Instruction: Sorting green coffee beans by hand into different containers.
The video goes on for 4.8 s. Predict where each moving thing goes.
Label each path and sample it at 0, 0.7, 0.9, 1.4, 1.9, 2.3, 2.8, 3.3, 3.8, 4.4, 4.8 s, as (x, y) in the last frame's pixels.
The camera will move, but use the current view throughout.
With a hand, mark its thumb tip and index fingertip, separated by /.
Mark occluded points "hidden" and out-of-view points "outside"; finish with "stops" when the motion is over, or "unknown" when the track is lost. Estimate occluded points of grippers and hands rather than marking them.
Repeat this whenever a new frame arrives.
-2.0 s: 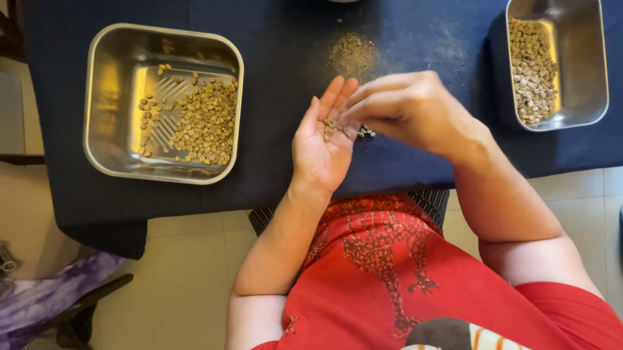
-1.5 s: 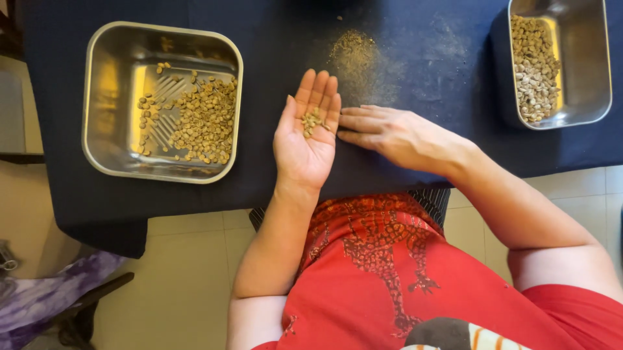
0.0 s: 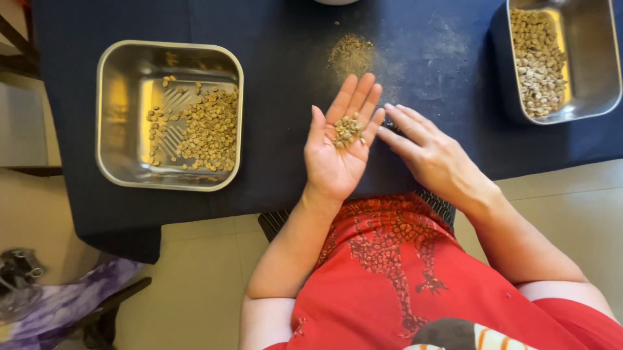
small handful of green coffee beans: (347, 131) (353, 134) (358, 136) (356, 136) (358, 140) (358, 141) (360, 137) (358, 138) (361, 139) (364, 143) (362, 145)
left hand: (314, 106)/(354, 77) (305, 114)/(357, 80) (313, 114)/(365, 82) (317, 114)/(367, 83) (317, 116)/(369, 85) (323, 116)/(370, 87) (318, 115)/(368, 84) (312, 118)/(361, 85) (316, 119)/(368, 85) (331, 118)/(375, 87) (330, 118)/(374, 87)
right hand: (395, 145)/(381, 130) (400, 133)/(393, 128) (381, 124)/(378, 127) (361, 142)/(362, 141) (360, 145)/(367, 140) (357, 144)/(364, 141) (388, 126)/(386, 127) (406, 145)/(394, 132) (367, 152)/(370, 147) (364, 146)/(370, 151) (362, 150)/(364, 150)

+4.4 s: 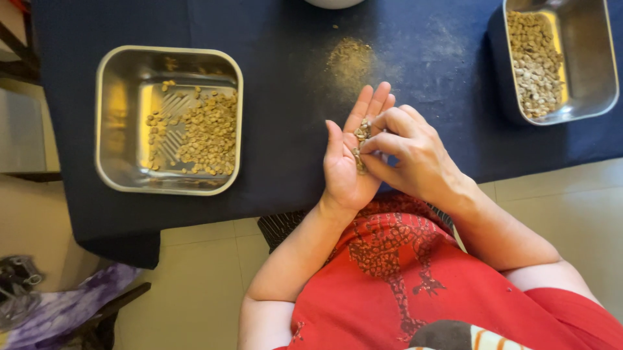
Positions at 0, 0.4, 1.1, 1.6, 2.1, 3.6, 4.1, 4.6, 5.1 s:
small handful of green coffee beans: (361, 143) (359, 145) (362, 157) (360, 157) (359, 157) (370, 143) (364, 142) hidden hidden
left hand: (327, 118)/(370, 87) (326, 119)/(370, 88) (323, 121)/(377, 91) (324, 118)/(377, 89) (330, 114)/(376, 85) (327, 121)/(377, 90) (325, 119)/(368, 90) (250, 111)/(262, 139) (193, 98)/(191, 106)
right hand: (361, 146)/(366, 151) (358, 150)/(361, 149) (359, 148)/(368, 145) (357, 147)/(367, 146) (356, 150)/(367, 144) (399, 136)/(400, 129) (368, 124)/(376, 122) (444, 132)/(430, 123) (399, 153)/(384, 141)

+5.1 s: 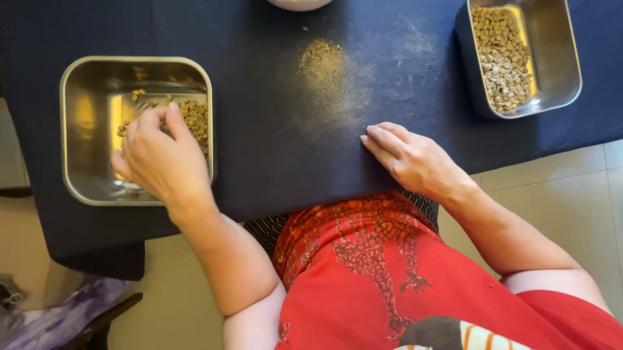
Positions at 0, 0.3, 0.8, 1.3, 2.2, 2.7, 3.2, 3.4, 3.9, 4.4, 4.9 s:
left hand: (170, 105)/(169, 113) (317, 124)/(317, 112) (362, 148)/(359, 143) (361, 141)/(363, 140) (384, 153)/(381, 162) (169, 122)/(164, 124) (362, 142)/(356, 143) (359, 134)/(358, 145) (353, 172)/(350, 174) (352, 182)/(346, 188) (354, 178)/(355, 180)
right hand: (381, 152)/(366, 141) (384, 151)/(373, 144) (396, 137)/(383, 134) (392, 150)/(384, 142) (402, 136)/(403, 138) (201, 143)/(203, 141) (405, 132)/(406, 126) (386, 137)/(384, 137) (243, 107)/(235, 112) (356, 119)/(338, 163) (347, 77)/(327, 142)

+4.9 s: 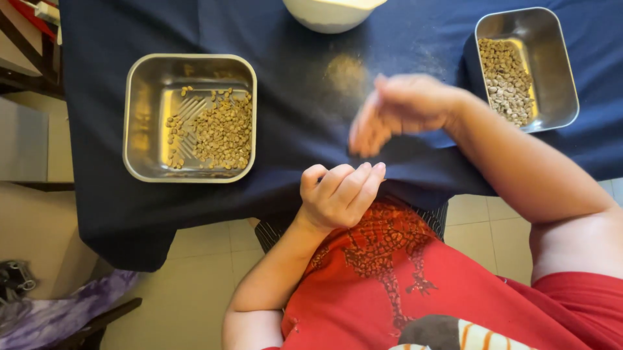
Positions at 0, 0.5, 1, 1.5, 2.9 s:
left hand: (380, 168)/(381, 170) (379, 179)/(380, 177) (375, 186)/(380, 179) (382, 182)/(380, 177) (350, 49)/(303, 17)
right hand: (379, 83)/(355, 141) (344, 72)/(330, 96) (361, 36)/(338, 60) (374, 99)/(368, 121) (339, 18)/outside

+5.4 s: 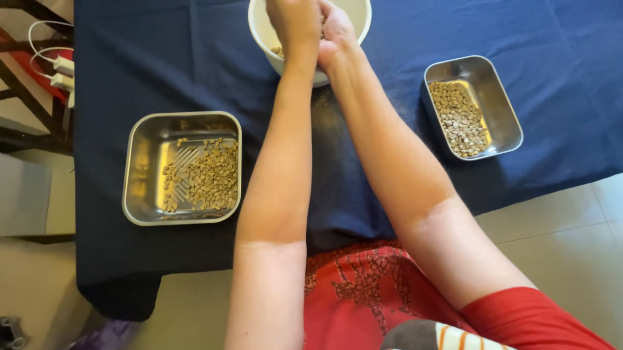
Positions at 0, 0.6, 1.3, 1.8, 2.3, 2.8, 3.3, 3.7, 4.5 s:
large handful of green coffee beans: (321, 27) (337, 128) (326, 146) stops
left hand: outside/(291, 1) (320, 98)/(334, 85) (292, 132)/(297, 107) (294, 130)/(299, 104) (326, 148)/(332, 143) (319, 143)/(328, 149) (322, 147)/(323, 160) (334, 177)/(326, 169) (345, 148)/(334, 143)
right hand: outside/(299, 3) (328, 107)/(324, 114) (352, 109)/(318, 124) (357, 112)/(338, 116) (348, 146)/(349, 139) (342, 164)/(345, 160) (341, 166)/(349, 161) (360, 146)/(367, 147) (340, 156)/(339, 147)

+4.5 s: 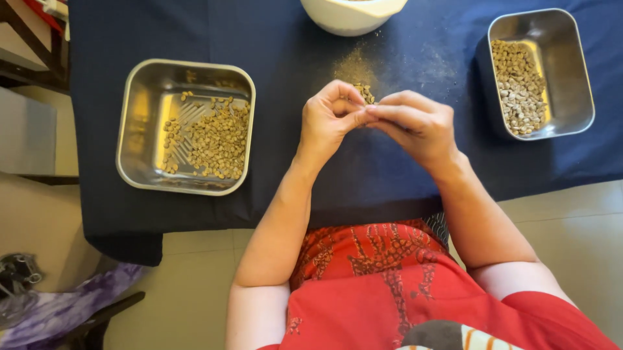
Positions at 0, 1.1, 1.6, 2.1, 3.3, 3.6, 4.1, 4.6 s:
left hand: (374, 112)/(361, 104) (359, 129)/(349, 124) (345, 96)/(335, 96) (352, 93)/(346, 94) (336, 99)/(340, 97) (336, 99)/(338, 95) (335, 101)/(332, 99) (330, 102)/(331, 103)
right hand: (367, 122)/(368, 110) (365, 101)/(368, 96) (357, 104)/(362, 98) (360, 96)/(362, 93) (355, 104)/(352, 104) (354, 106)/(354, 106) (352, 105)/(355, 96) (345, 102)/(345, 103)

